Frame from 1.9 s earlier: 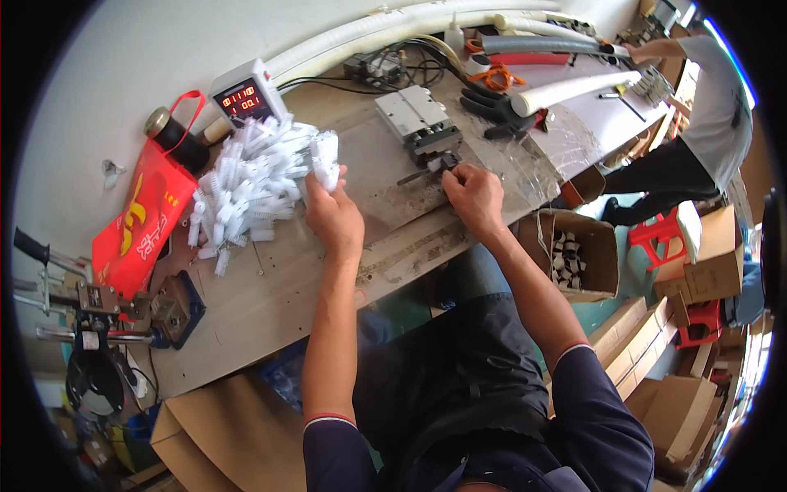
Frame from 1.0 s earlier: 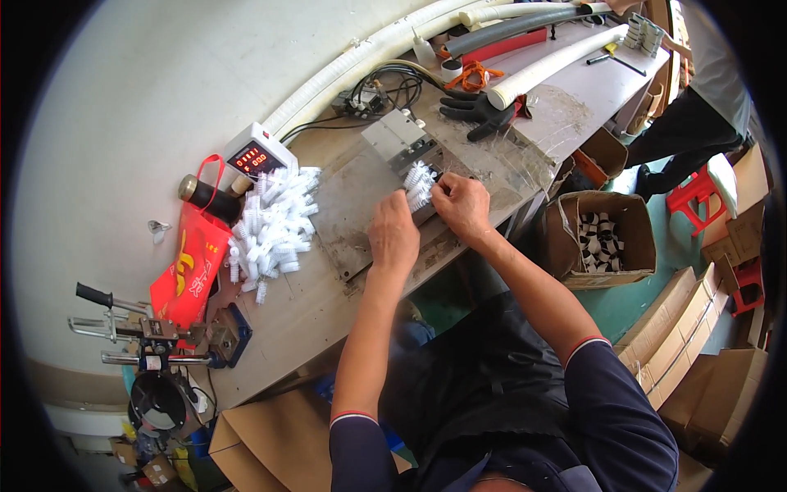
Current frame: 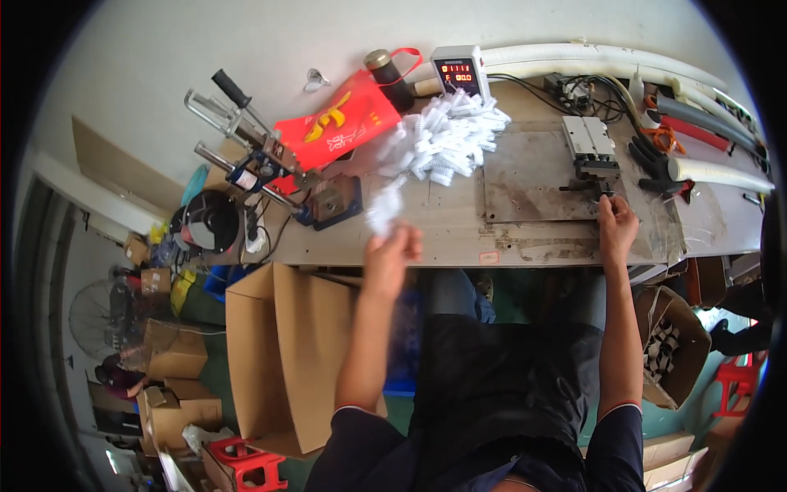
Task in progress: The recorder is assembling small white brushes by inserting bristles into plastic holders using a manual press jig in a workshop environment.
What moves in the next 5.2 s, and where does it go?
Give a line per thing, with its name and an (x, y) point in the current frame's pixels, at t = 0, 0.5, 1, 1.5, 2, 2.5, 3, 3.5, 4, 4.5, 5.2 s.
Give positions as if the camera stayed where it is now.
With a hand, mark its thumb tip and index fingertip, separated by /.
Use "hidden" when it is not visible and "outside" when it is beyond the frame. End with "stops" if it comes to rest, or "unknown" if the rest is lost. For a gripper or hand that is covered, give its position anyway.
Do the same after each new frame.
bunch of small white brushes: (385, 209) (245, 311) (234, 325) (256, 336) hidden hidden hidden hidden hidden hidden hidden
bunch of small white brushes: hidden hidden hidden hidden hidden (411, 147) (387, 166) (342, 167) (409, 150) (517, 189) (482, 141)
small white brush: hidden hidden hidden hidden hidden hidden hidden hidden hidden (544, 183) (588, 196)
left hand: (396, 229)/(400, 227) (259, 316)/(258, 312) (250, 330)/(251, 325) (252, 348)/(245, 346) (392, 202)/(374, 180) (437, 181)/(426, 177) (391, 188)/(391, 186) (362, 183)/(362, 176) (413, 168)/(413, 160) (528, 209)/(532, 208) (496, 160)/(498, 160)
right hand: (603, 196)/(603, 208) (610, 195)/(609, 211) (606, 190)/(606, 205) (594, 193)/(595, 209) (602, 197)/(602, 211) (598, 195)/(599, 205) (598, 197)/(599, 206) (596, 197)/(599, 206) (593, 196)/(592, 204) (539, 198)/(532, 204) (591, 211)/(592, 215)

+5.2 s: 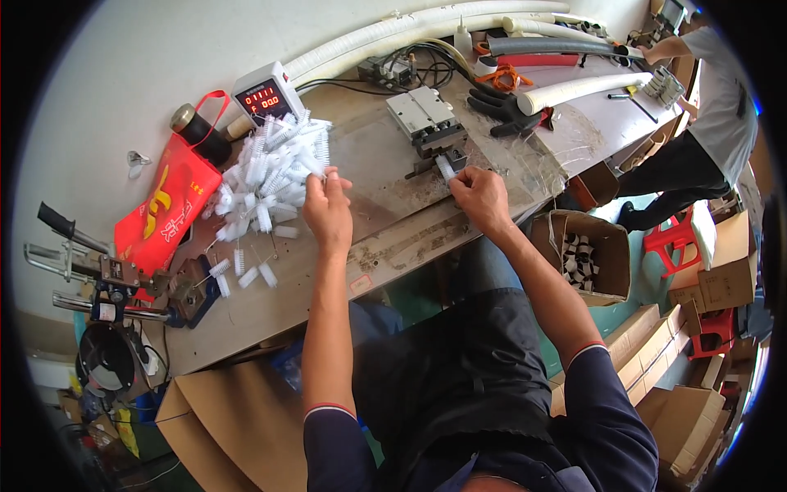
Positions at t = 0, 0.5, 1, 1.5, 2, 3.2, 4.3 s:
bunch of small white brushes: (312, 160) (319, 154) (311, 159) (417, 164) (439, 164) (322, 138) (344, 133)
left hand: (332, 174)/(336, 172) (335, 173)/(339, 173) (328, 177)/(328, 174) (401, 178)/(398, 171) (418, 181)/(421, 172) (336, 160)/(345, 160) (348, 159)/(350, 159)

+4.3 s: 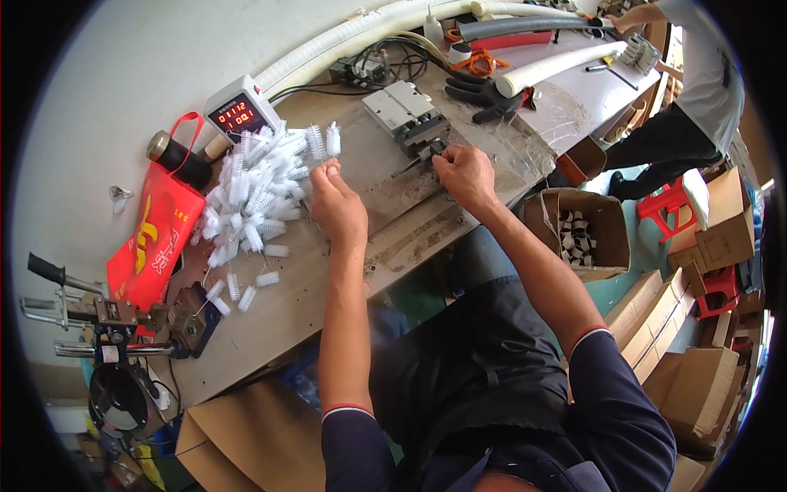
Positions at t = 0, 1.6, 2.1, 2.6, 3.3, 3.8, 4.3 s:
bunch of small white brushes: (323, 141) (404, 152) (361, 145) (365, 147) (375, 153) (419, 150) (384, 158)
small white brush: hidden (460, 126) (432, 161) (431, 158) (427, 155) (435, 154) hidden
left hand: (331, 168)/(333, 166) (386, 183)/(385, 176) (355, 180)/(351, 165) (355, 180)/(356, 169) (362, 180)/(361, 171) (401, 173)/(400, 165) (377, 194)/(378, 191)
right hand: (438, 164)/(443, 171) (444, 146)/(439, 155) (438, 173)/(444, 181) (439, 167)/(442, 172) stops

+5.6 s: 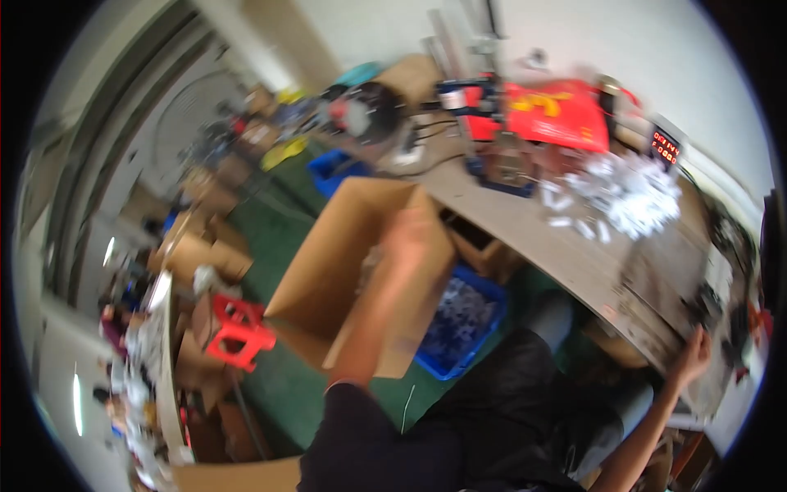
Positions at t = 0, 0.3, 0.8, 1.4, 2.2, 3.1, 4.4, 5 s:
small white brush: hidden hidden hidden hidden hidden (686, 283) (693, 326) (694, 322)
small white brush: hidden hidden hidden hidden (649, 258) (665, 271) (672, 233) (669, 230)
left hand: (418, 224)/(415, 214) (566, 228)/(559, 189) (576, 214)/(574, 198) (560, 209)/(557, 201) (626, 263)/(622, 261) (655, 296)/(652, 292) (667, 253)/(664, 254) (666, 252)/(663, 252)
right hand: (700, 326)/(692, 336) (699, 322)/(694, 330) (702, 321)/(698, 329) (704, 319)/(700, 326) (661, 265)/(673, 247) (673, 290)/(670, 290) (690, 337)/(687, 341) (691, 334)/(687, 339)

